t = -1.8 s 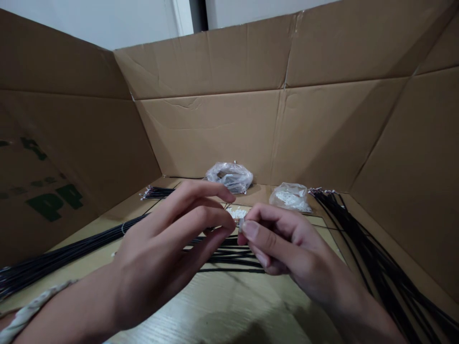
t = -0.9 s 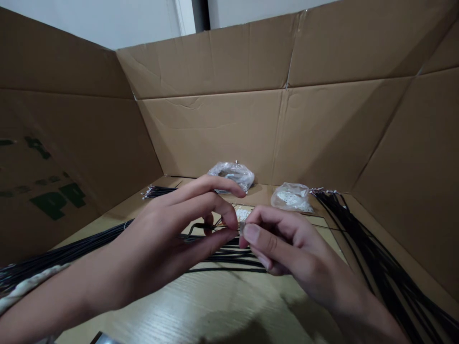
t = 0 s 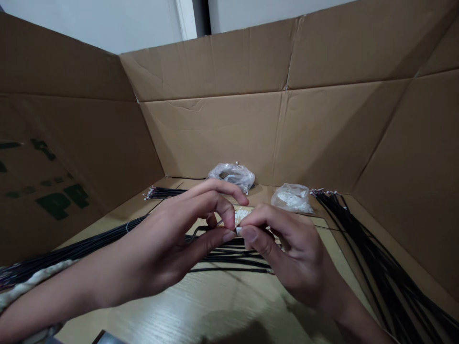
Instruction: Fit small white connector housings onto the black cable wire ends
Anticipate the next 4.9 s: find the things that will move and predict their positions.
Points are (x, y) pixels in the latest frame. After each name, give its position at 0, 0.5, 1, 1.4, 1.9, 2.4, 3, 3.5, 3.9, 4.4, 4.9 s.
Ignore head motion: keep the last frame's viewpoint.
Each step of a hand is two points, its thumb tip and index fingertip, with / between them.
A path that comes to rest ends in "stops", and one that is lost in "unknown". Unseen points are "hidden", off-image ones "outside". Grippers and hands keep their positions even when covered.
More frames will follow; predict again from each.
small white connector housing: (239, 231) (248, 224) (244, 222) (244, 221) (247, 218) (247, 216) (252, 210) (248, 213) (247, 218) (250, 221) (249, 223)
black cable with colored wire ends: (202, 228) (209, 226) (201, 231) (202, 224) (203, 226) (203, 220) (209, 218) (228, 214) (242, 216) (244, 222) (245, 225)
left hand: (227, 226)/(232, 238) (236, 219)/(243, 232) (241, 224)/(239, 240) (237, 218)/(244, 232) (245, 217)/(246, 231) (240, 218)/(244, 232) (243, 213)/(245, 221) (253, 222)/(248, 227) (249, 225)/(252, 230) (249, 227)/(257, 231) (253, 229)/(262, 231)
right hand: (238, 228)/(240, 248) (243, 220)/(246, 241) (242, 220)/(247, 242) (242, 219)/(250, 246) (248, 211)/(252, 236) (245, 217)/(251, 239) (248, 211)/(256, 232) (247, 212)/(254, 244) (248, 219)/(253, 252) (250, 220)/(252, 252) (250, 219)/(256, 257)

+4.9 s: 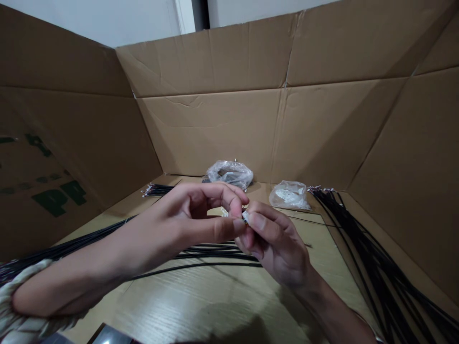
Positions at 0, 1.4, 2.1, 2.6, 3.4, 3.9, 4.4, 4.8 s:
small white connector housing: (246, 216) (244, 217) (240, 213) (240, 214) (240, 226) (237, 222) (238, 212) (236, 216)
black cable with colored wire ends: (242, 218) (240, 213) (203, 224) (204, 226) (235, 229) (233, 226) (235, 219) (231, 218)
left hand: (250, 222)/(259, 224) (249, 223)/(239, 230) (250, 222)/(242, 234) (247, 223)/(247, 227) (242, 225)/(237, 234) (234, 235)/(239, 225) (238, 216)/(242, 213) (232, 214)/(229, 230)
right hand: (247, 212)/(253, 249) (240, 216)/(250, 248) (239, 209)/(244, 223) (239, 214)/(246, 244) (233, 230)/(242, 247) (237, 226)/(244, 234) (239, 217)/(246, 226) (234, 211)/(241, 229)

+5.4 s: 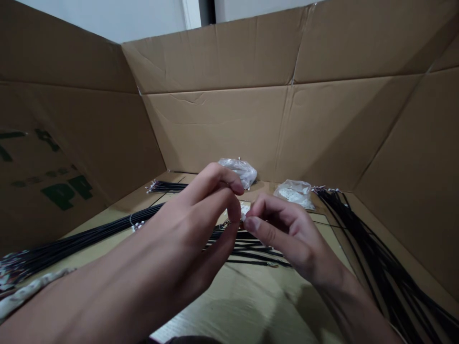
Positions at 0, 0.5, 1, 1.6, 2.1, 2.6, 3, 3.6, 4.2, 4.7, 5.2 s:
small white connector housing: (243, 219) (248, 212) (246, 220) (240, 228) (240, 229) (236, 230) (236, 239) (230, 244) (231, 237) (228, 248) (225, 238)
black cable with colored wire ends: (221, 227) (243, 219) (242, 226) (237, 233) (226, 236) (221, 233) (216, 244) (213, 235) (214, 242) (209, 244) (205, 233)
left hand: (238, 218)/(251, 227) (244, 218)/(244, 226) (229, 225)/(241, 231) (222, 231)/(237, 233) (221, 237)/(235, 234) (215, 235)/(225, 237) (220, 236)/(230, 252) (233, 242)/(224, 250) (216, 237)/(227, 248) (212, 237)/(220, 249) (228, 235)/(218, 245)
right hand: (235, 225)/(256, 234) (244, 212)/(254, 227) (237, 213)/(255, 243) (233, 221)/(242, 235) (233, 221)/(244, 254) (231, 224)/(243, 254) (230, 231)/(246, 262) (224, 252)/(224, 258) (224, 232)/(240, 251) (222, 238)/(226, 247) (220, 234)/(226, 243)

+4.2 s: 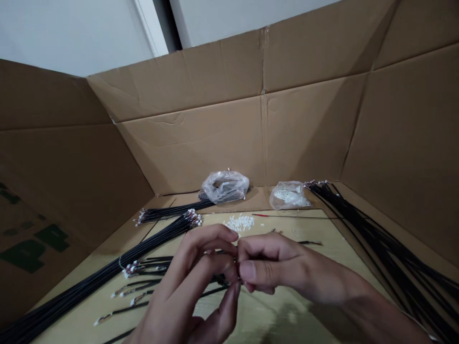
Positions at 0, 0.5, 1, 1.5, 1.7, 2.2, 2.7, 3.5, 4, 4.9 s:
small white connector housing: (239, 271) (238, 282) (233, 269) (238, 267) (239, 266) (239, 270) (237, 268) (230, 280) (229, 268) (228, 269)
black cable with colored wire ends: (221, 279) (216, 283) (210, 269) (218, 270) (218, 270) (220, 273) (221, 273) (220, 275) (212, 278) (211, 276)
left hand: (222, 271)/(238, 283) (218, 272)/(230, 287) (234, 266)/(226, 279) (234, 265)/(229, 277) (238, 270)/(235, 279) (235, 276)/(233, 281) (233, 275)/(231, 282) (227, 275)/(226, 284) (223, 271)/(227, 281) (228, 277)/(230, 290)
right hand: (231, 271)/(252, 283) (230, 275)/(235, 279) (226, 267)/(234, 275) (225, 295)/(237, 272) (227, 280)/(240, 273) (227, 281)/(245, 275) (222, 287)/(243, 281) (232, 284)/(234, 300) (215, 275)/(233, 272) (215, 274)/(234, 273)

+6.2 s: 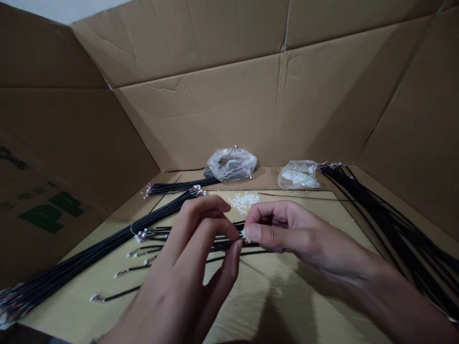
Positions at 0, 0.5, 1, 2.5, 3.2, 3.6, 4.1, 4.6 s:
black cable with colored wire ends: (224, 244) (223, 246) (227, 244) (241, 239) (214, 249) (215, 250) (237, 244) (230, 232)
left hand: (231, 237)/(238, 241) (226, 239)/(237, 249) (239, 239)/(247, 255) (218, 250)/(244, 239) (224, 239)/(232, 255) (233, 243)/(242, 258) (228, 250)/(242, 252) (226, 242)/(239, 251)
right hand: (235, 238)/(249, 239) (234, 246)/(249, 243) (237, 230)/(254, 245) (236, 238)/(256, 267) (229, 234)/(251, 260) (228, 237)/(252, 262) (234, 231)/(255, 259) (235, 228)/(261, 258)

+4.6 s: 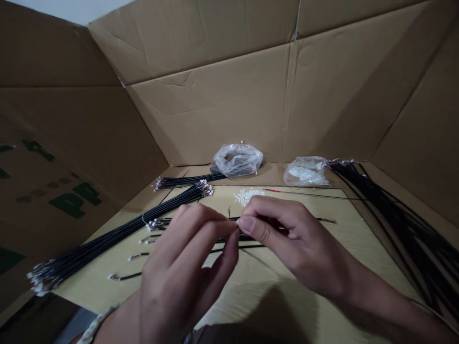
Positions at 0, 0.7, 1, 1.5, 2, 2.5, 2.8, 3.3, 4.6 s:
small white connector housing: (238, 223) (239, 219) (248, 223) (256, 217) (253, 207) (269, 201) (274, 206) (277, 202) (271, 212)
black cable with colored wire ends: (230, 222) (233, 219) (239, 219) (247, 218) (247, 213) (260, 212) (265, 217) stops
left hand: (226, 230)/(238, 239) (227, 230)/(236, 234) (232, 245)/(244, 234) (233, 225)/(249, 221) (245, 217)/(255, 220) (257, 216)/(265, 216) (273, 220)/(271, 221) (246, 224)/(260, 222) (237, 250)/(260, 226)
right hand: (234, 217)/(258, 246) (232, 212)/(257, 241) (248, 219)/(262, 242) (255, 221)/(254, 227) (249, 214)/(245, 229) (264, 198)/(275, 233) (270, 203)/(294, 256) (277, 204)/(293, 243) (266, 215)/(274, 246)

